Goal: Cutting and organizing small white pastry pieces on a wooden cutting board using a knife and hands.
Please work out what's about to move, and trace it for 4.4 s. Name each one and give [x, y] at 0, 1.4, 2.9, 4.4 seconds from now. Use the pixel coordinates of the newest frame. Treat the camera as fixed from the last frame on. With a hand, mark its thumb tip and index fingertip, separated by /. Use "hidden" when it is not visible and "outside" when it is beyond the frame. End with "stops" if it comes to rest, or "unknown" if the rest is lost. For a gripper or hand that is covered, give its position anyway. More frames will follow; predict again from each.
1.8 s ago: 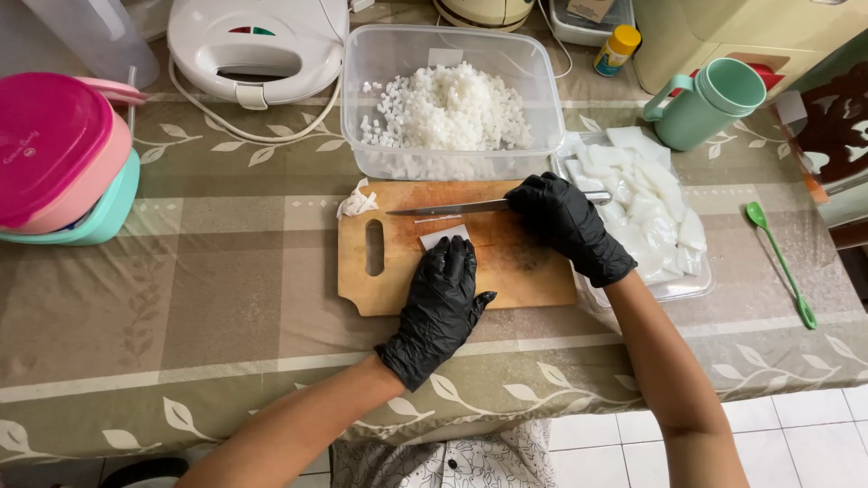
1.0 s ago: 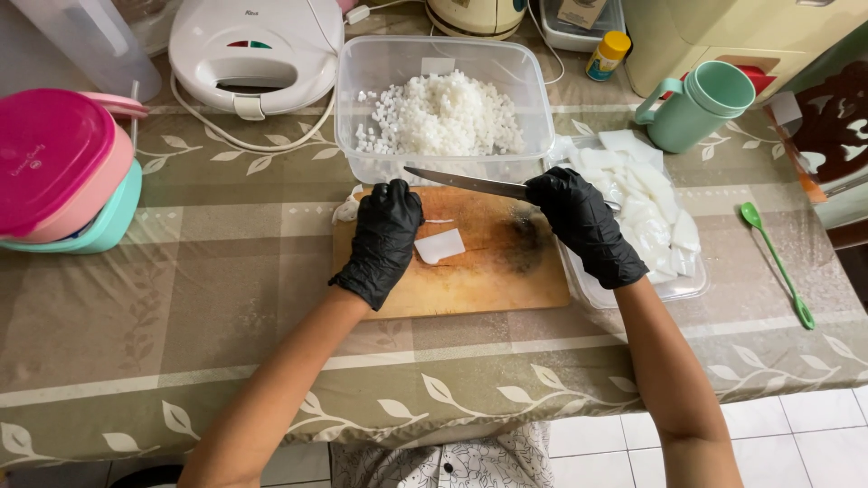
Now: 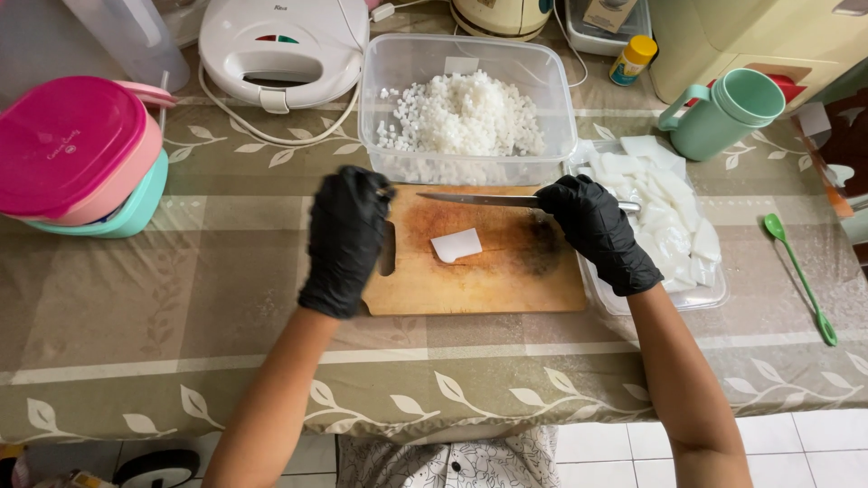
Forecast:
steel kitchen knife: [529, 202] [504, 219] [502, 223] [504, 228]
left hand: [387, 192]/[379, 188] [510, 295]/[482, 249] stops
right hand: [548, 208]/[540, 199] [511, 217]/[502, 211] [516, 224]/[504, 219] [520, 228]/[514, 225]

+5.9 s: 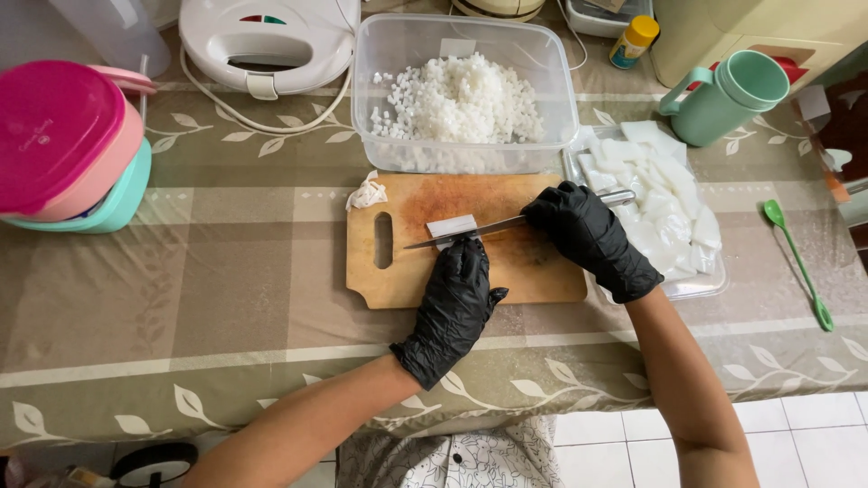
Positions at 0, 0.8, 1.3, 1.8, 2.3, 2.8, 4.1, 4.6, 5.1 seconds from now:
steel kitchen knife: [519, 221] [514, 225] [513, 225] [508, 228] [521, 226] [534, 221] [578, 229] [545, 288] [502, 282]
left hand: [516, 289]/[487, 242] [509, 293]/[493, 251] [510, 294]/[493, 250] [511, 293]/[492, 252] [511, 292]/[494, 250] [508, 293]/[494, 253] [446, 224]/[440, 195] [467, 240]/[457, 207] [469, 241]/[460, 213]
right hand: [533, 222]/[524, 219] [525, 223]/[517, 218] [527, 223]/[514, 221] [525, 230]/[515, 226] [537, 224]/[527, 223] [549, 213]/[539, 215] [595, 229]/[596, 223] [542, 296]/[544, 275] [507, 305]/[516, 272]

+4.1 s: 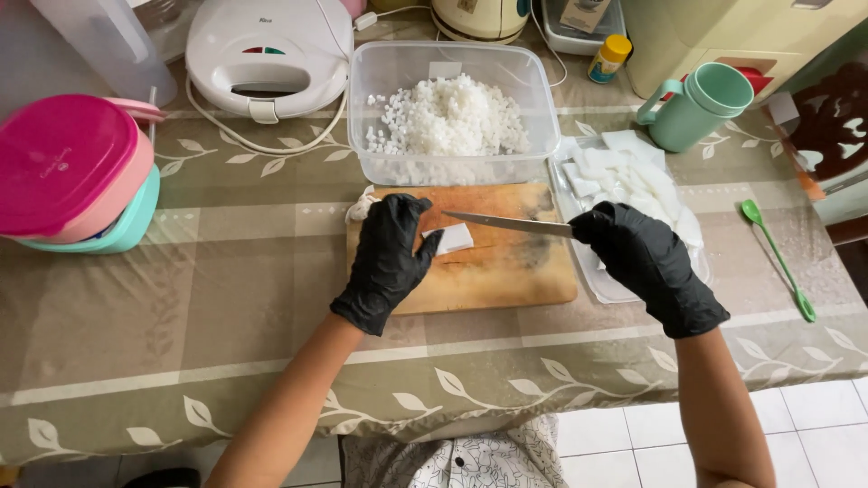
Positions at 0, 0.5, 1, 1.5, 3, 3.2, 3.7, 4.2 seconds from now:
steel kitchen knife: [563, 230] [536, 289] [496, 286] [504, 290] [500, 297] [498, 298] [490, 293] [494, 307]
left hand: [440, 232]/[433, 205] [461, 248]/[450, 216] [463, 248]/[453, 222] stops
right hand: [578, 230]/[579, 225] [534, 297]/[534, 278] [502, 309]/[509, 277] [507, 313]/[516, 277] [500, 347]/[512, 298] [502, 350]/[515, 299] [493, 345]/[506, 292] [489, 356]/[502, 301]

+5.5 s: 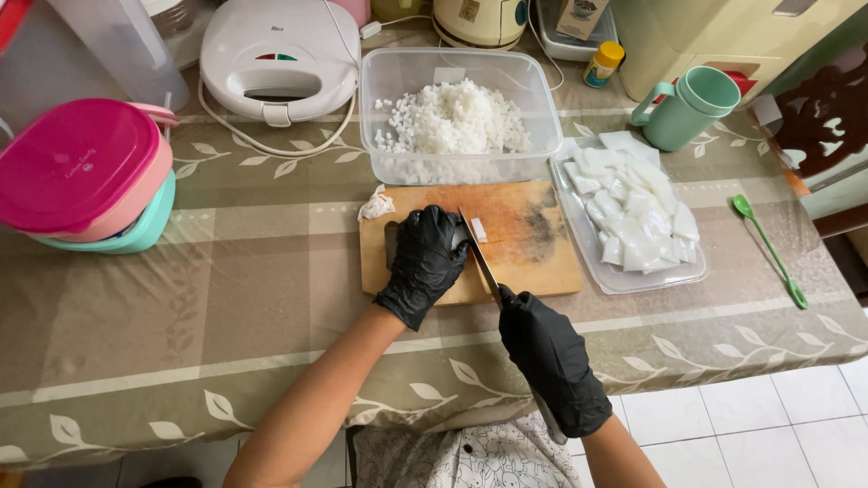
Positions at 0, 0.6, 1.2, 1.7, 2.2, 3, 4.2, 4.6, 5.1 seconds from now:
left hand: [464, 244]/[455, 219] [461, 249]/[453, 227] [460, 248]/[450, 225] [456, 251]/[448, 228] [457, 250]/[446, 227] [453, 249]/[441, 231] stops
right hand: [489, 348]/[512, 313] [495, 337]/[507, 307] [495, 334]/[510, 306] [495, 329]/[508, 310] [489, 326]/[502, 296] [513, 315]/[497, 301] [491, 328]/[505, 320] [494, 309]/[510, 308] [492, 304]/[503, 301]

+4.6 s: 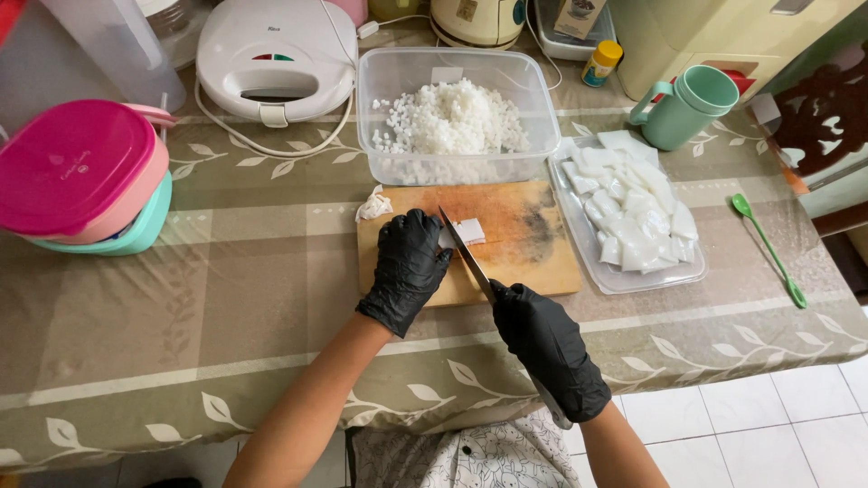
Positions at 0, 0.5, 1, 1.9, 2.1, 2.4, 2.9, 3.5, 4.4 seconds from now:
right hand: [489, 309]/[505, 308] [487, 304]/[499, 301] [476, 307]/[499, 308] [490, 313]/[500, 322] [486, 312]/[498, 310] [480, 316]/[492, 295] [478, 306]/[492, 296] [483, 294]/[492, 314] [474, 342]/[493, 301]

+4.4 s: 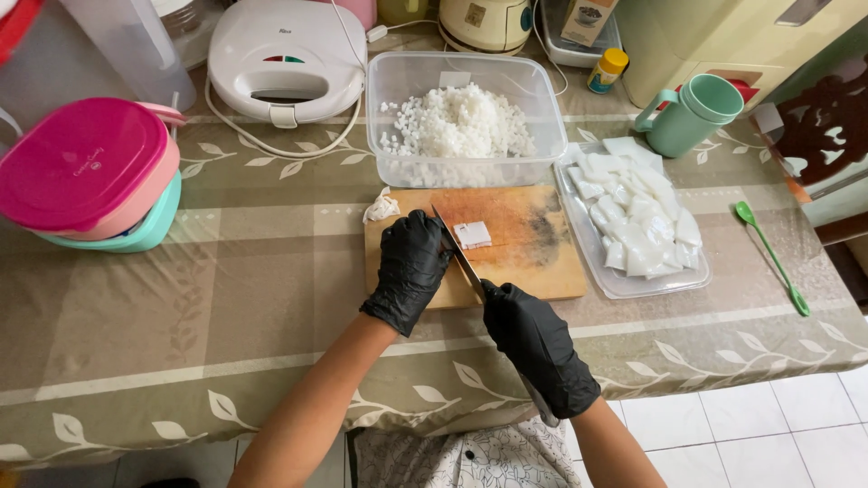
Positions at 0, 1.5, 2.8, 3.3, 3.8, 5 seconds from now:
steel kitchen knife: [483, 294] [495, 271] stops
flat white pastry piece: [468, 236] [468, 236] [471, 234] [472, 236] [469, 232] [463, 109]
left hand: [446, 252]/[434, 234] [435, 244]/[436, 230] [473, 252]/[457, 226] [474, 246]/[464, 225] [474, 234]/[465, 223] [453, 119]/[459, 106]
right hand: [479, 345]/[498, 305] [497, 279]/[486, 259] [482, 235]/[478, 215] [468, 239]/[472, 219] [464, 223]/[473, 213] [474, 113]/[472, 86]

